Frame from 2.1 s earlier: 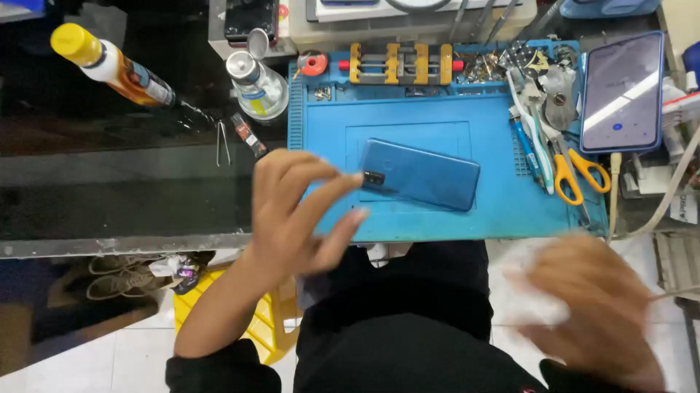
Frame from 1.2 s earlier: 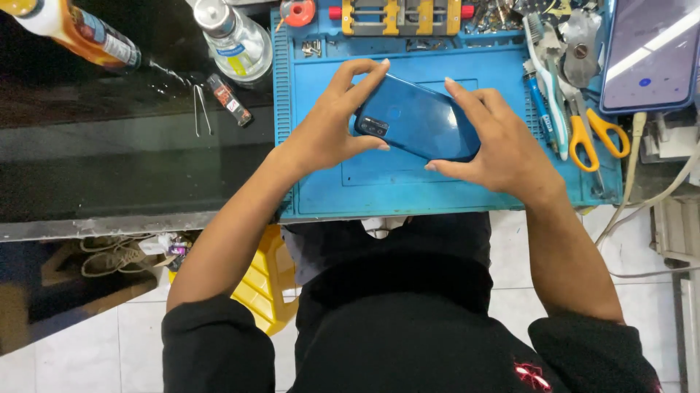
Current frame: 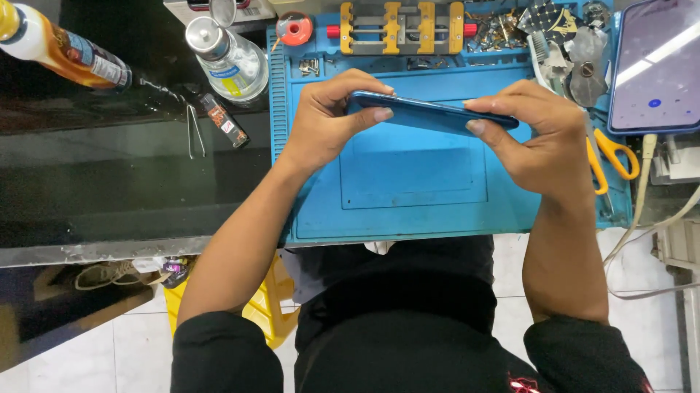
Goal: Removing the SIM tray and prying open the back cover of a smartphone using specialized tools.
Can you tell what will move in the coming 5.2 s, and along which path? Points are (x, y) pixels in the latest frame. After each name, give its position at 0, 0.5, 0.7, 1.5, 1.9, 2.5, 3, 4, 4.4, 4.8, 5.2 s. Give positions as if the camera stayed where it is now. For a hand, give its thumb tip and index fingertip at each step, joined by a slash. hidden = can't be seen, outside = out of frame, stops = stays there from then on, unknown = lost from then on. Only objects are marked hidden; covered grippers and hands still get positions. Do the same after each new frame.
blue smartphone with cracked screen: (431, 114) (423, 118) (428, 113) (400, 113) (394, 112) (388, 106) (386, 107) (381, 106) (378, 108) (378, 113) (379, 116)
white and teal toothbrush: (544, 68) (544, 68) (544, 68) (544, 68) (544, 68) (544, 68) (556, 100) (594, 76) (590, 62) stops
slim grey metal tool: hidden hidden hidden hidden hidden hidden hidden (555, 97) (564, 89) (582, 83) (575, 70)
left hand: (388, 115)/(389, 94) (384, 106)/(379, 80) (374, 86)/(364, 50) (373, 84)/(363, 58) (368, 75)/(367, 58) (359, 71)/(357, 52) (358, 71)/(358, 53) (352, 68)/(351, 46) (351, 70)/(355, 54) (356, 72)/(360, 57) (359, 74)/(363, 59)
right hand: (469, 120)/(471, 105) (461, 135)/(464, 114) (470, 120)/(467, 101) (435, 153)/(442, 135) (549, 78)/(548, 75) (575, 126)/(582, 114) (547, 102)/(559, 84) (550, 123)/(569, 98) (563, 113)/(576, 94) (582, 108)/(592, 99) (561, 92)/(586, 62)

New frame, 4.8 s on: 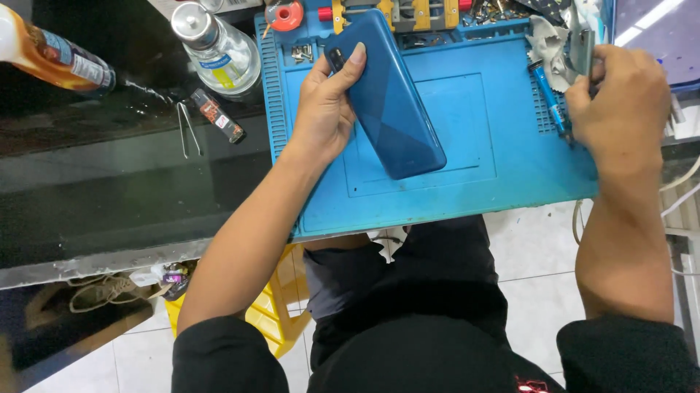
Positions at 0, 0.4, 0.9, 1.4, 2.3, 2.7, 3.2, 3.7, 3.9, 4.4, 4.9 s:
white and teal toothbrush: (599, 22) (599, 22) (603, 40) (599, 31) (592, 17) (598, 26) (606, 40) (606, 44) (612, 52) (611, 33) (611, 33)
yellow-handled scissors: (601, 112) (601, 112) (601, 112) (601, 112) (601, 112) (601, 112) (601, 112) (601, 112) (601, 112) (598, 102) (596, 93)
slim grey metal tool: (585, 52) (579, 38) (559, 76) (575, 31) (568, 69) (585, 37) hidden hidden hidden hidden hidden
left hand: (359, 54)/(360, 40) (362, 56)/(363, 42) (370, 57)/(370, 45) stops
right hand: (585, 79)/(595, 69) (565, 63)/(588, 31) (615, 16)/(617, 22) (596, 15)/(601, 13) (576, 53)/(586, 41) (591, 39)/(584, 15) (611, 30)/(618, 26) (614, 27)/(628, 36) (596, 41)/(603, 38) (587, 111)/(589, 115) (582, 116)/(591, 116)

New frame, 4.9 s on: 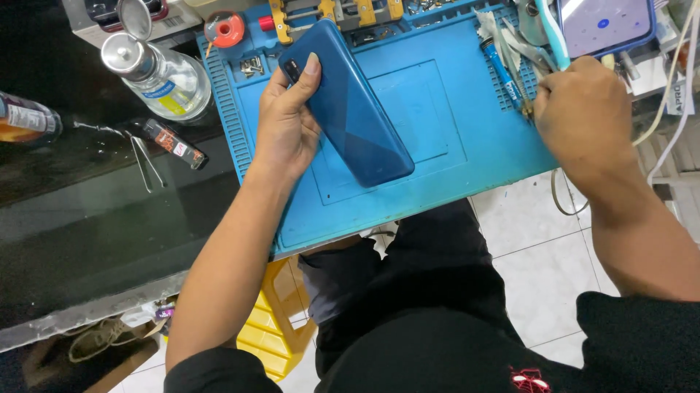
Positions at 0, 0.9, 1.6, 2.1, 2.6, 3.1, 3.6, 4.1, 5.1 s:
blue smartphone with cracked screen: (347, 103) (346, 104) (332, 93) (335, 96) (335, 98) (336, 97) (341, 101) (348, 105) (348, 106)
yellow-handled scissors: (547, 66) (584, 60) (542, 70) stops
SIM ejector pin with white strap: hidden hidden (419, 99) (420, 96) (382, 58) (393, 44) (428, 77) (395, 76) (386, 43)
left hand: (311, 64)/(315, 48) (313, 64)/(315, 48) (292, 55)/(296, 39) (294, 58)/(299, 41) (295, 57)/(300, 41) (296, 56)/(300, 41) (304, 57)/(310, 42) (317, 61)/(321, 44) (319, 63)/(322, 45)
right hand: (539, 89)/(548, 88) (605, 24)/(605, 30) (467, 72)/(460, 62) (396, 64)/(399, 61) (393, 51)/(388, 37) (401, 43)/(397, 4) (401, 35)/(381, 13) (388, 58)/(375, 26) (382, 50)/(382, 38)

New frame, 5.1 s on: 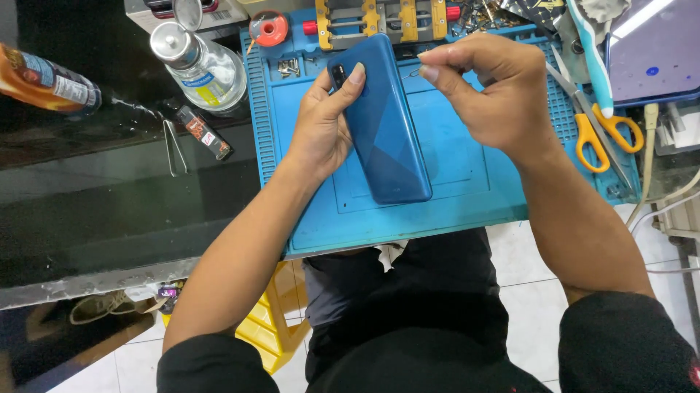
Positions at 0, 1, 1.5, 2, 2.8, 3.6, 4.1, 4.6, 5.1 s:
blue smartphone with cracked screen: (380, 119) (378, 123) (377, 123) (382, 126) (380, 129) (381, 128) (376, 127) (366, 111) (345, 118)
SIM ejector pin with white strap: (429, 63) (446, 122) (481, 69) (419, 80) (420, 79) (419, 88) (432, 78) (467, 81) (468, 72)
SIM card tray: hidden hidden hidden hidden hidden (415, 73) (417, 72) (448, 60) (442, 71)
left hand: (358, 73)/(362, 56) (361, 77)/(358, 62) (362, 75)/(358, 60) (377, 82)/(365, 74) (376, 83)/(360, 77) (376, 82)/(364, 74) (367, 79)/(356, 72) (340, 64)/(341, 51) (310, 62)/(308, 36)
right hand: (423, 69)/(425, 58) (416, 82)/(417, 68) (480, 52)/(468, 40) (418, 72)/(411, 79) (425, 66)/(418, 70) (419, 78)/(410, 67) (431, 71)/(426, 65) (455, 58)/(456, 49) (449, 75)/(447, 57)

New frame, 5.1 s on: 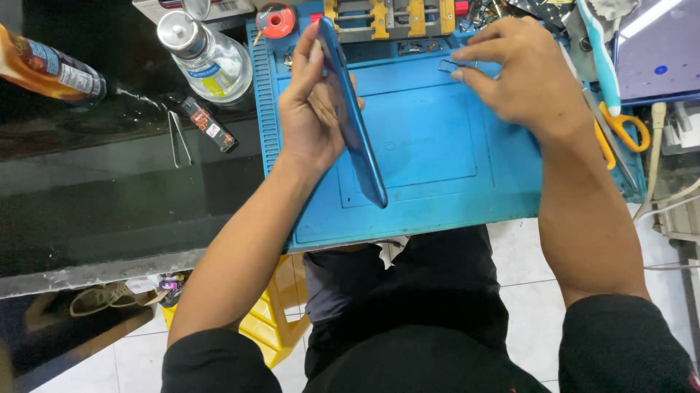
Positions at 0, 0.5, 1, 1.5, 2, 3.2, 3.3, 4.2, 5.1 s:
blue smartphone with cracked screen: (352, 112) (324, 129) (357, 83) (363, 88) (364, 92) (379, 97) (378, 98) (363, 91) (339, 80)
SIM ejector pin with white strap: (477, 68) (509, 79) stops
left hand: (318, 54)/(317, 29) (274, 50)/(326, 25) (281, 38)/(335, 22) (296, 43)/(357, 46) (296, 43)/(356, 41) (319, 46)/(375, 43) (318, 47)/(372, 44) (296, 42)/(350, 37) (262, 36)/(302, 16)
right hand: (457, 71)/(455, 53) (369, 164)/(361, 80) (401, 124)/(388, 111) (400, 117)/(402, 126) (410, 110)/(406, 95) (426, 71)/(427, 82) (427, 72)/(428, 83) (437, 78)/(434, 91) (472, 44)/(497, 73)

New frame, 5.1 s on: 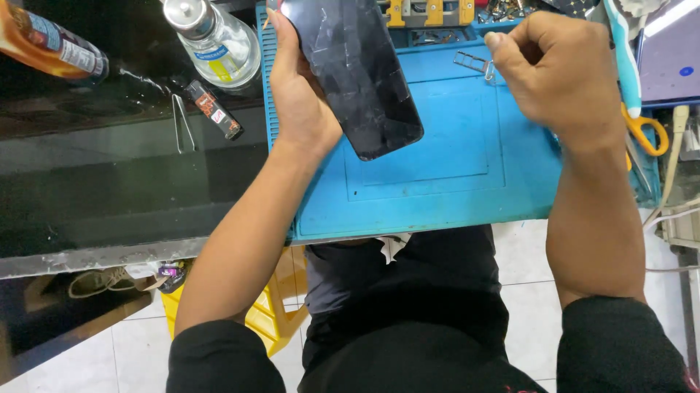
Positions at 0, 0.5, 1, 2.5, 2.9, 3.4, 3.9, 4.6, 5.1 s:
blue smartphone with cracked screen: (352, 68) (358, 67) (375, 74) (408, 67) (409, 74) (411, 76) (422, 79) (444, 73) (395, 35)
left hand: (274, 18)/outside (287, 22)/(339, 14) (305, 22)/(368, 17) (433, 114)/(379, 1) (438, 121)/(380, 3) (437, 124)/(382, 3) (437, 137)/(396, 3) (399, 130)/(410, 26) (369, 59)/outside
right hand: (492, 35)/(516, 68) (514, 27)/(505, 23) (413, 100)/(419, 27) (436, 80)/(439, 44) (440, 80)/(438, 58) (442, 82)/(437, 64) (460, 83)/(457, 50) (530, 74)/(477, 10) (457, 79)/(471, 46)

